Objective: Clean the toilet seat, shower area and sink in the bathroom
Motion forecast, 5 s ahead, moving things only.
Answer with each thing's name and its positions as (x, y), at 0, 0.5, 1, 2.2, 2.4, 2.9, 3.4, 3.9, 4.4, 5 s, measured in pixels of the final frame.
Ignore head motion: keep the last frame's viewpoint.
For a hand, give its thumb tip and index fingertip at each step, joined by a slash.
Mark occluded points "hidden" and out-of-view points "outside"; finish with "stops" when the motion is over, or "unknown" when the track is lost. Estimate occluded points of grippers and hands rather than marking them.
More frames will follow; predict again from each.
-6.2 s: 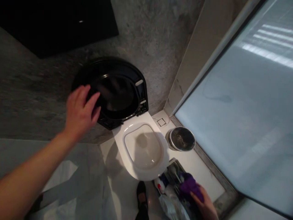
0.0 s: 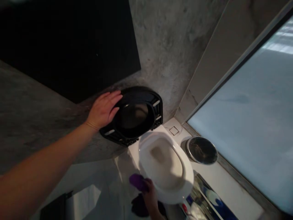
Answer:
purple cleaning cloth: (138, 182) (115, 108) (140, 95) (125, 110) (142, 101) (145, 105) (116, 123) (141, 163) (158, 114) (168, 119)
black toilet seat: (133, 119) (126, 111) (125, 109) (131, 109) (130, 108) (136, 109) (134, 108) (140, 115) (140, 111) (143, 112)
black toilet lid: (133, 116) (127, 107) (123, 105) (131, 104) (128, 105) (135, 106) (134, 105) (141, 112) (141, 108) (143, 110)
left hand: (118, 107)/(120, 95) (112, 109)/(111, 88) (112, 108)/(113, 89) (115, 108)/(116, 90) (114, 107)/(115, 89) (117, 107)/(118, 90) (116, 108)/(117, 90) (122, 107)/(123, 92) (123, 106)/(124, 92) (127, 106)/(125, 93)
right hand: (148, 189)/(145, 177) (113, 116)/(114, 109) (134, 99)/(137, 96) (131, 96)/(135, 93) (148, 92)/(153, 92) (153, 94)/(157, 93) (105, 130)/(101, 126) (138, 139)/(138, 134) (160, 110)/(162, 106) (164, 120)/(162, 111)

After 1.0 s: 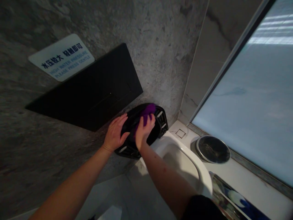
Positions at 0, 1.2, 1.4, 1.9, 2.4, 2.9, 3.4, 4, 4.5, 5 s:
purple cleaning cloth: (147, 114) (138, 131) (150, 119) (153, 121) (130, 141) (159, 175) (165, 125) (175, 128) (169, 129) (166, 132)
black toilet seat: (140, 131) (144, 130) (143, 130) (148, 129) (146, 128) (152, 132) (151, 128) (152, 128) (151, 129) (150, 128)
black toilet lid: (137, 128) (143, 126) (141, 127) (146, 126) (146, 126) (151, 129) (150, 125) (152, 126) (152, 127) (150, 127)
left hand: (129, 133)/(128, 117) (131, 132)/(130, 117) (130, 131)/(129, 117) (133, 131)/(132, 116) (132, 132)/(130, 117) (136, 128)/(134, 116) (136, 127)/(135, 116) (139, 127)/(135, 116) (140, 128)/(137, 115) (137, 129)/(138, 116)
right hand: (144, 119)/(145, 115) (142, 118)/(144, 114) (154, 111)/(158, 109) (158, 110)/(161, 109) (122, 149)/(118, 146) (152, 152)/(150, 147) (166, 121)/(167, 117) (171, 129)/(167, 121) (168, 132)/(168, 128) (164, 133)/(166, 129)

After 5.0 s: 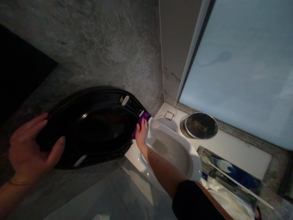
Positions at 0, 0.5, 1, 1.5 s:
purple cleaning cloth: (141, 122) (136, 106) (126, 140) (82, 175)
black toilet seat: (96, 130) (89, 131) (88, 131) (91, 129)
black toilet lid: (96, 127) (88, 128) (88, 128) (90, 127)
left hand: (66, 138)/(47, 117) (59, 139)/(41, 121) (60, 139)/(41, 121) (57, 140)/(42, 121)
right hand: (139, 124)/(142, 119) (134, 123)/(123, 119) (126, 149)/(123, 140) (91, 163)/(94, 149)

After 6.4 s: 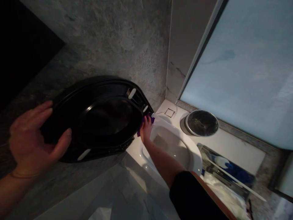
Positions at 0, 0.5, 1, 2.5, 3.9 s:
purple cleaning cloth: (146, 124) (137, 139) (134, 155) (149, 152) (140, 142)
black toilet seat: hidden (105, 119) (106, 116) (110, 115) (108, 115)
black toilet lid: hidden (104, 118) (104, 119) (97, 126) (98, 121)
right hand: (145, 122)/(145, 116) (132, 143)/(132, 136) (133, 147)/(134, 141) (133, 154)/(131, 149) (149, 139)/(151, 131)

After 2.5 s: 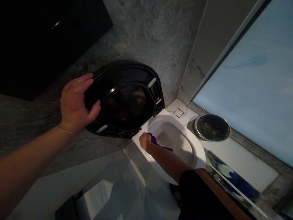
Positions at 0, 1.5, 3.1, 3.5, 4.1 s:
purple cleaning cloth: (155, 141) (149, 130) (212, 146) (171, 142) (134, 139)
black toilet seat: (124, 102) (121, 102) (146, 115) (169, 152) (169, 152)
black toilet lid: (124, 100) (125, 97) (185, 157) (109, 148) (98, 110)
left hand: (101, 103)/(93, 79) (103, 101)/(95, 77) (172, 203)/(175, 180) (111, 159)/(95, 115) (93, 111)/(86, 88)
right hand: (140, 140)/(139, 136) (158, 128)/(161, 122) (222, 152)/(210, 147) unknown

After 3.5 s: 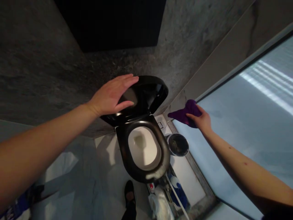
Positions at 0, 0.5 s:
purple cleaning cloth: (149, 137) (120, 124)
black toilet lid: (136, 99) (125, 82)
left hand: (135, 105)/(140, 80) (123, 80)/(126, 65)

